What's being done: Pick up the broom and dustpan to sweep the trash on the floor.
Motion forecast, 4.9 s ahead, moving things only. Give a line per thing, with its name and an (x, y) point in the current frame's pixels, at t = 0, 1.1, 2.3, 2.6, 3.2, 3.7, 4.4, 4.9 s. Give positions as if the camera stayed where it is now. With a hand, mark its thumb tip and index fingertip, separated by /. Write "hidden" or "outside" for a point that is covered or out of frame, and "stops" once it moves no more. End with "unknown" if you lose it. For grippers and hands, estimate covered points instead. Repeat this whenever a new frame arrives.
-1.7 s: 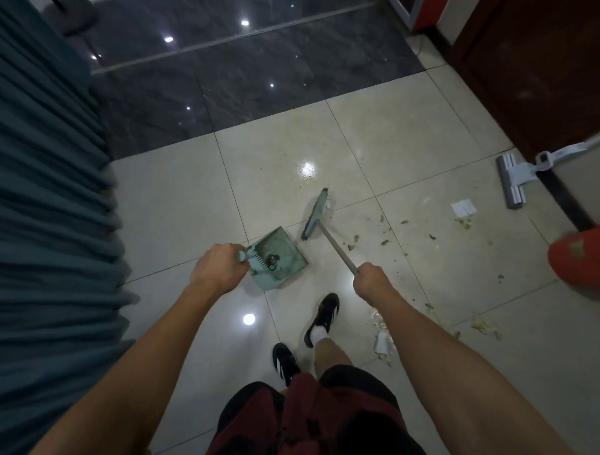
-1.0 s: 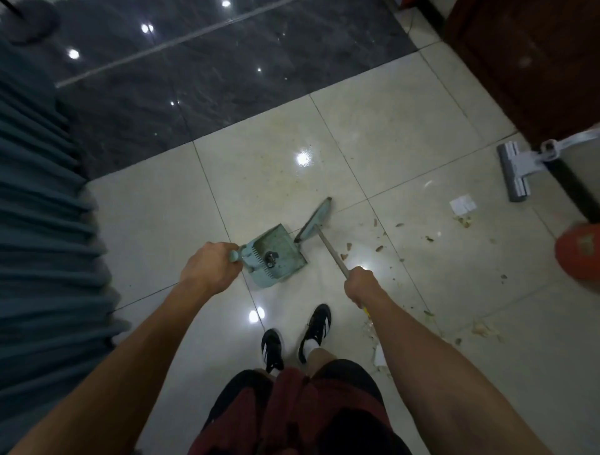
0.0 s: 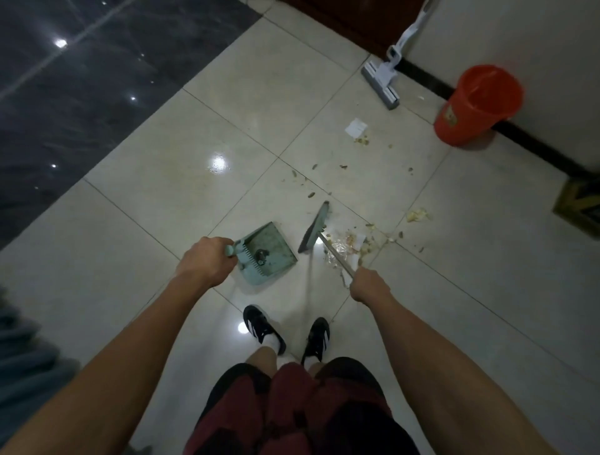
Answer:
green broom with long handle: (326, 243) (244, 182) (354, 242) (346, 225) (271, 173) (274, 140) (329, 164) (329, 173)
green dustpan: (263, 253) (191, 208) (287, 241) (287, 238) (214, 193) (226, 138) (268, 132) (264, 140)
left hand: (231, 256)/(233, 256) (168, 214)/(170, 216) (259, 238)/(259, 238) (256, 235)/(255, 235) (186, 189)/(185, 193) (199, 138)/(198, 142) (247, 124)/(245, 125) (244, 126)/(243, 129)
right hand: (357, 286)/(358, 279) (272, 216)/(274, 220) (377, 283)/(376, 278) (367, 273)/(369, 268) (302, 217)/(303, 216) (302, 175)/(303, 175) (340, 202)/(343, 202) (328, 213)/(337, 209)

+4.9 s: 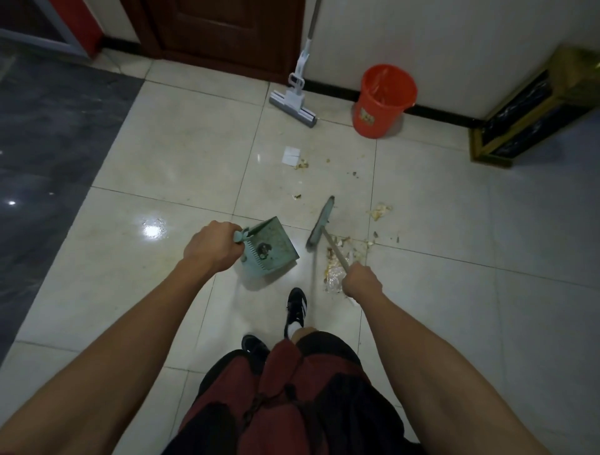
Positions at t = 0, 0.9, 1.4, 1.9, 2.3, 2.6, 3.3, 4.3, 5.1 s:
green broom with long handle: (330, 240) (287, 129) (281, 88) (300, 109) (305, 150) (314, 174) (316, 139) (346, 117) (353, 178)
green dustpan: (266, 248) (247, 136) (255, 95) (264, 103) (264, 125) (259, 142) (268, 125) (318, 85) (311, 123)
square white paper scrap: (292, 156) (292, 156) (292, 156) (292, 156) (307, 174) (323, 199) (348, 218) stops
left hand: (240, 243)/(239, 247) (226, 137)/(224, 141) (231, 98)/(229, 100) (240, 101)/(238, 106) (244, 122)/(243, 124) (240, 138)/(238, 137) (244, 114)/(241, 118) (298, 73)/(294, 77) (298, 103)/(296, 105)
right hand: (351, 281)/(353, 270) (315, 161)/(313, 166) (300, 111)/(299, 115) (321, 135)/(319, 139) (323, 180)/(325, 185) (327, 212)/(328, 212) (327, 179)/(330, 179) (354, 147)/(354, 150) (341, 209)/(342, 214)

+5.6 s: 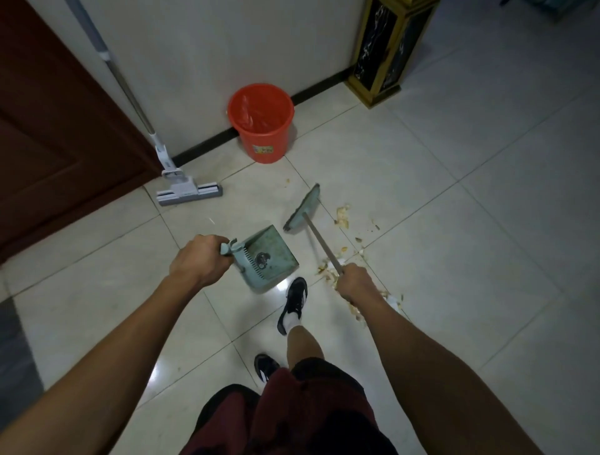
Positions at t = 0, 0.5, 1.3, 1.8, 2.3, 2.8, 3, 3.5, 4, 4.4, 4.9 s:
green broom with long handle: (316, 234) (287, 167) (354, 195) (349, 241) (377, 219) (394, 222) (383, 235) (350, 235) (359, 247) (384, 286) (379, 300)
green dustpan: (265, 258) (255, 189) (305, 176) (299, 193) (320, 181) (349, 175) (349, 180) (319, 171) (310, 181) (320, 192) (329, 206)
pile of food scraps and wrappers: (337, 280) (337, 280) (337, 280) (337, 280) (337, 280) (337, 280) (337, 280) (355, 264) (358, 274) stops
left hand: (231, 255)/(229, 257) (225, 193)/(225, 195) (277, 167)/(273, 171) (279, 174)/(276, 175) (300, 161)/(296, 163) (334, 152)/(331, 153) (337, 156)/(334, 157) (316, 149)/(314, 150) (308, 158)/(307, 161) (312, 169)/(310, 170) (324, 176)/(321, 178)
right hand: (344, 279)/(343, 275) (314, 198)/(315, 199) (363, 238)/(365, 242) (346, 289)/(348, 292) (362, 267)/(358, 271) (369, 257)/(367, 257) (354, 265)/(354, 269) (313, 265)/(311, 267) (309, 264)/(306, 267) (337, 305)/(337, 309) (338, 322)/(339, 327)

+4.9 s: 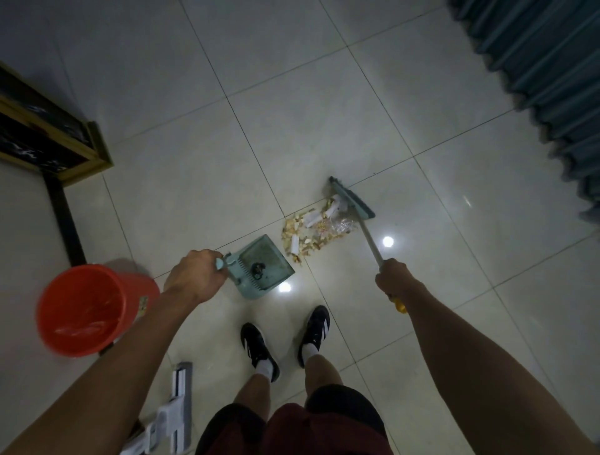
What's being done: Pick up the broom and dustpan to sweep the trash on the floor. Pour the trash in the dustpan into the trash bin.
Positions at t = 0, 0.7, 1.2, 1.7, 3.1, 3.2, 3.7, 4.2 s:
green broom with long handle: (364, 228) (316, 269) (283, 291) (261, 301) (222, 289) (215, 291) (156, 327) (41, 409)
green dustpan: (261, 267) (245, 277) (237, 285) (225, 297) (166, 337) (159, 343) (57, 427) outside
pile of food scraps and wrappers: (319, 227) (293, 246) (270, 265) (255, 275) (214, 263) (206, 263) (134, 277) (24, 351)
left hand: (222, 269)/(223, 272) (215, 281)/(215, 283) (209, 291)/(211, 292) (202, 297)/(205, 300) (123, 362)/(124, 372) (111, 373)/(115, 379) outside outside
right hand: (382, 276)/(385, 275) (338, 329)/(338, 322) (309, 355)/(308, 347) (293, 371)/(293, 363) (290, 336)/(286, 317) (286, 336)/(280, 319) (243, 359)/(229, 344) (168, 420)/(151, 394)

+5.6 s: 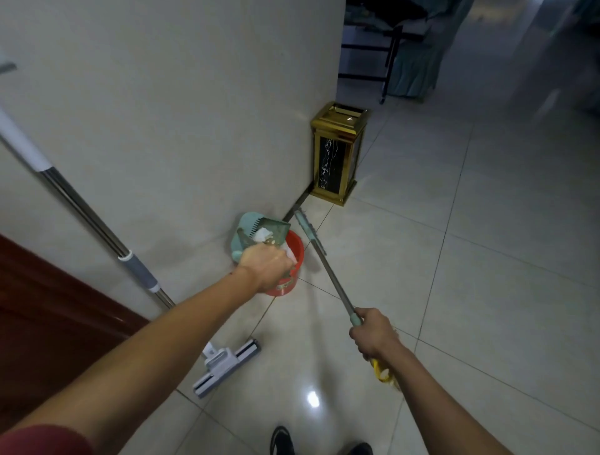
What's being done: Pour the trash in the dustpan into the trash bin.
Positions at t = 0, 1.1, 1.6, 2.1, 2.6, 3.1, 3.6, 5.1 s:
green broom with long handle: (326, 265) (349, 277) (383, 279) (432, 305) (442, 322) (426, 343) (439, 388) (401, 353)
green dustpan: (258, 237) (283, 240) (312, 236) (377, 262) (386, 298) (375, 316) (391, 332) (387, 318)
left hand: (275, 265)/(278, 261) (287, 274)/(287, 272) (296, 238)/(299, 233) (359, 264)/(359, 259) (367, 294)/(371, 292) (359, 307)/(359, 308) (380, 320)/(379, 319) (373, 299)/(372, 299)
right hand: (360, 332)/(353, 313) (381, 343)/(372, 329) (411, 345)/(404, 331) (453, 369)/(448, 362) (460, 379)/(460, 377) (450, 409)/(449, 410) outside (391, 428)/(393, 424)

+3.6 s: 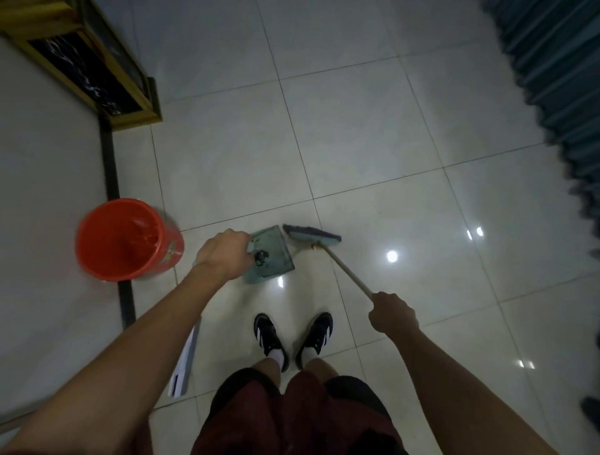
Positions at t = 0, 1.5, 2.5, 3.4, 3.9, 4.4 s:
green broom with long handle: (334, 257) (291, 254) (271, 258) (281, 244) (253, 251) (269, 244)
green dustpan: (265, 254) (256, 241) (235, 250) (216, 256) (221, 252) (213, 253)
left hand: (248, 253)/(248, 250) (231, 234)/(229, 235) (210, 244)/(207, 247) (178, 256)/(175, 261) (181, 255)/(178, 261) (174, 263)/(169, 268)
right hand: (378, 308)/(378, 304) (316, 324)/(317, 315) (295, 324)/(301, 309) (306, 306)/(306, 300) (289, 317)/(290, 301) (295, 307)/(295, 299)

